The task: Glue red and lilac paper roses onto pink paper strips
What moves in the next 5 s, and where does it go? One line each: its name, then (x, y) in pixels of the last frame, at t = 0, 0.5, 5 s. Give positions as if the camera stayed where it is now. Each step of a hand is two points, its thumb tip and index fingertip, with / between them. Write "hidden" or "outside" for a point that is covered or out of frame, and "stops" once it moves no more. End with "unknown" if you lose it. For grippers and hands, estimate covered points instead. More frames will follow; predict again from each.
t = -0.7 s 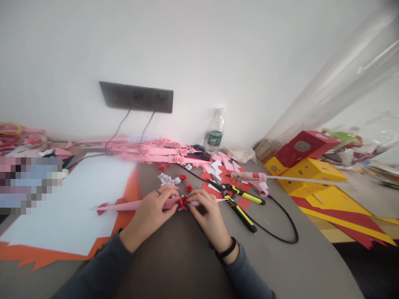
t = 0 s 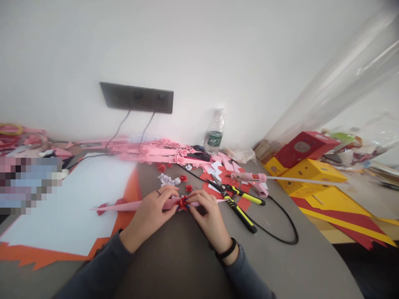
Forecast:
smartphone: (28, 184) (28, 184) (84, 185)
left hand: (173, 203)/(178, 200) (172, 202)/(178, 199) (86, 199)/(68, 180)
right hand: (190, 203)/(186, 205) (190, 203)/(186, 205) (252, 191)/(257, 189)

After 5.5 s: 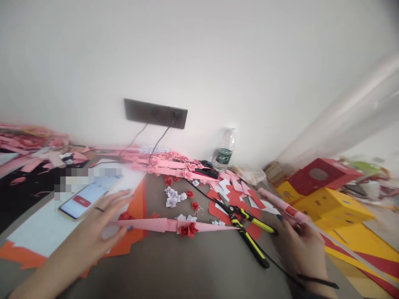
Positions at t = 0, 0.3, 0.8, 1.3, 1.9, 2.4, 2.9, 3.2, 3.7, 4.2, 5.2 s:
pink paper strip decorated with roses: (170, 225) (174, 224) (175, 220) (176, 217) (176, 218) (175, 214) (174, 212) (172, 210) (170, 207) stops
pink hot glue gun: (290, 213) (278, 224) (252, 248) (238, 245) (233, 246) (249, 239) (247, 237) (262, 240) (244, 238) (248, 239) (245, 236)
left hand: (123, 218)/(132, 198) (166, 231)/(180, 215) (176, 220)/(182, 210) (177, 215)/(180, 209) (176, 216)/(179, 211) (175, 215)/(180, 211) (176, 214)/(180, 211) (173, 209)/(176, 204) (170, 208)/(173, 203) stops

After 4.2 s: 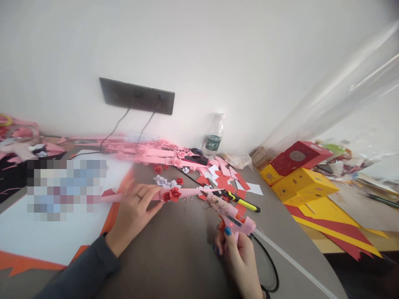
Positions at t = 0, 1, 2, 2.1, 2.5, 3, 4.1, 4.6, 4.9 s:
pink paper strip decorated with roses: (158, 195) (158, 195) (158, 194) (158, 194) (158, 194) (161, 198) (146, 214) stops
pink hot glue gun: (233, 218) (231, 215) (227, 219) (227, 219) (227, 219) (306, 207) (258, 189) stops
left hand: (158, 195)/(161, 190) (159, 194)/(161, 190) (159, 195)/(162, 190) (159, 195)/(162, 190) (158, 195)/(162, 190) (161, 198)/(164, 194) (147, 215)/(151, 207) stops
right hand: (225, 227)/(218, 247) (222, 226)/(221, 252) (220, 230)/(221, 251) (220, 230)/(222, 252) (219, 230)/(223, 251) (285, 208)/(275, 207) (268, 210)/(267, 213) (187, 188)/(185, 191) (193, 187)/(193, 191)

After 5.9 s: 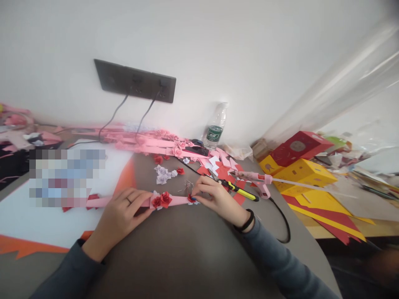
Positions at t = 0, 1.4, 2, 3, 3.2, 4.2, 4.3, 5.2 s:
right hand: (193, 194)/(192, 200) (194, 194)/(194, 200) (194, 194)/(193, 200) (193, 195)/(193, 200) (193, 194)/(193, 200) (172, 161)/(172, 163) (172, 164)/(176, 166) (185, 170)/(183, 172)

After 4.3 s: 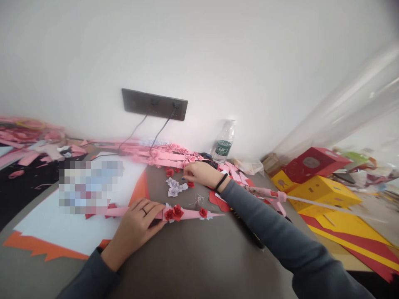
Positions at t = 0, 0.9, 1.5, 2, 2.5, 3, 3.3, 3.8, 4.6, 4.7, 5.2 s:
red paper rose: (177, 170) (177, 170) (177, 170) (177, 170) (177, 170) (177, 170) (178, 170) (185, 173) (198, 218) stops
right hand: (184, 177)/(187, 178) (196, 183)/(194, 185) (191, 166)/(189, 168) (175, 166)/(175, 166) (176, 167)/(175, 167) (176, 169)/(176, 169) (177, 168)/(178, 170) (186, 173)/(185, 176) (204, 218)/(200, 222) (204, 217)/(200, 222) (205, 217)/(204, 230)

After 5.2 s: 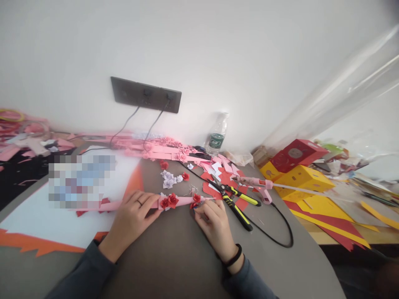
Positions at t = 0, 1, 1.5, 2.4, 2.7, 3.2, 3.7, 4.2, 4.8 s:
left hand: (157, 203)/(160, 199) (158, 205)/(162, 199) (157, 203)/(161, 198) (166, 208)/(172, 190) (186, 209)/(188, 199) (188, 206)/(186, 206) (187, 207)/(186, 206) (186, 206)/(187, 202) (184, 205)/(182, 206)
right hand: (199, 206)/(198, 218) (198, 205)/(194, 207) (205, 201)/(201, 198) (209, 204)/(206, 204) (208, 205)/(206, 203) (203, 204)/(201, 201) (201, 207)/(199, 208) stops

